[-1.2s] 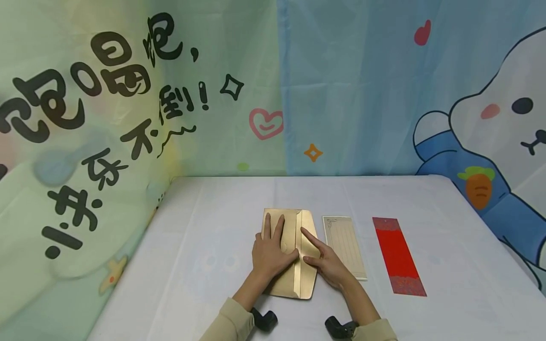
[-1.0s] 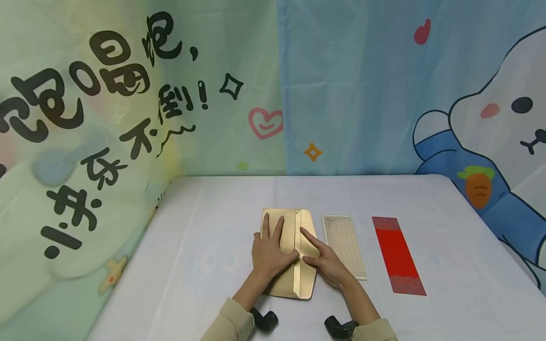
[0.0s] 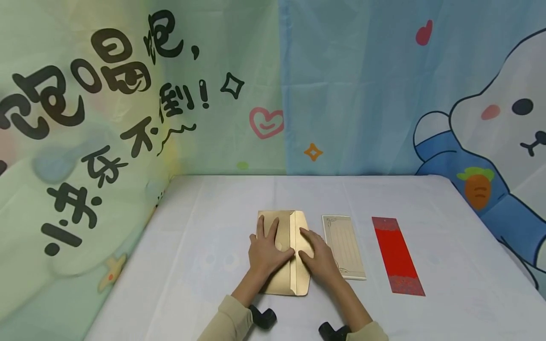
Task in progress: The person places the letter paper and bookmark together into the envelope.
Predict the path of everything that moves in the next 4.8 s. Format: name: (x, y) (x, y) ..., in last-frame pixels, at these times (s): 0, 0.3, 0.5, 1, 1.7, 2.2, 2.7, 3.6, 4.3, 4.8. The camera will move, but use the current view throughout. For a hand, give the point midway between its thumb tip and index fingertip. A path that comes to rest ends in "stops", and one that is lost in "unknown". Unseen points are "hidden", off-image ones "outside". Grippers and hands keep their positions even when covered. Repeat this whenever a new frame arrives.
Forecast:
cream letter paper: (344, 246) (344, 246) (344, 246) (344, 246) (342, 246) (342, 244) (341, 246) (307, 250) (302, 253) (299, 254)
right hand: (309, 238) (307, 242) (307, 245) (308, 245) (344, 238) (347, 237) (350, 236) (322, 239) (314, 243) (311, 244)

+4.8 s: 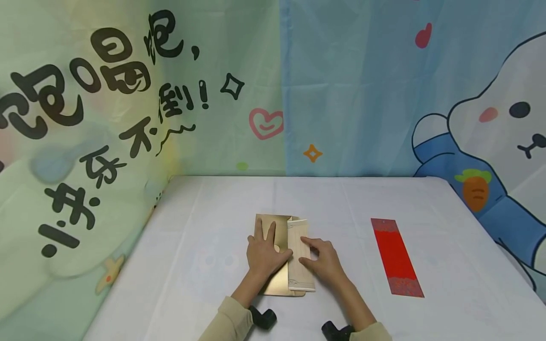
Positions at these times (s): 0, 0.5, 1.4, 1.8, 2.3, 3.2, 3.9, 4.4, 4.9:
right hand: (311, 245) (307, 246) (311, 246) (309, 250) (304, 250) (300, 249) (300, 249) (347, 230) (397, 241)

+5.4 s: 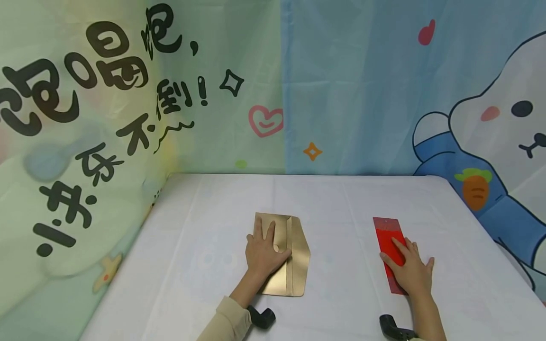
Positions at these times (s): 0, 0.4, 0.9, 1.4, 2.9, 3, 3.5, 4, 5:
red bookmark: (395, 255) (394, 254) (392, 254) (378, 243) (304, 254) stops
right hand: (395, 243) (396, 243) (399, 240) (385, 229) (316, 243) stops

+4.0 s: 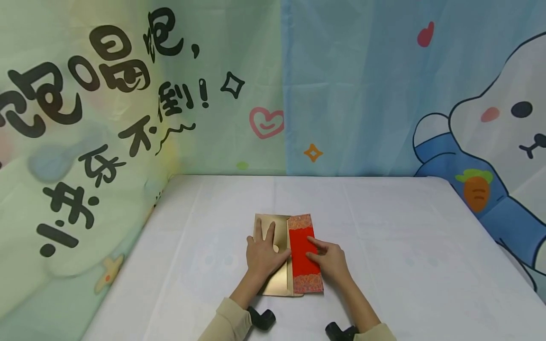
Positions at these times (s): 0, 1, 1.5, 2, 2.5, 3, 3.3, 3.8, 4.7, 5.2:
red bookmark: (305, 253) (304, 252) (298, 255) (296, 255) (292, 255) (292, 256) (290, 257) (288, 259) hidden hidden
right hand: (318, 242) (317, 241) (310, 244) (305, 246) (302, 249) (308, 250) (305, 250) (301, 249) stops

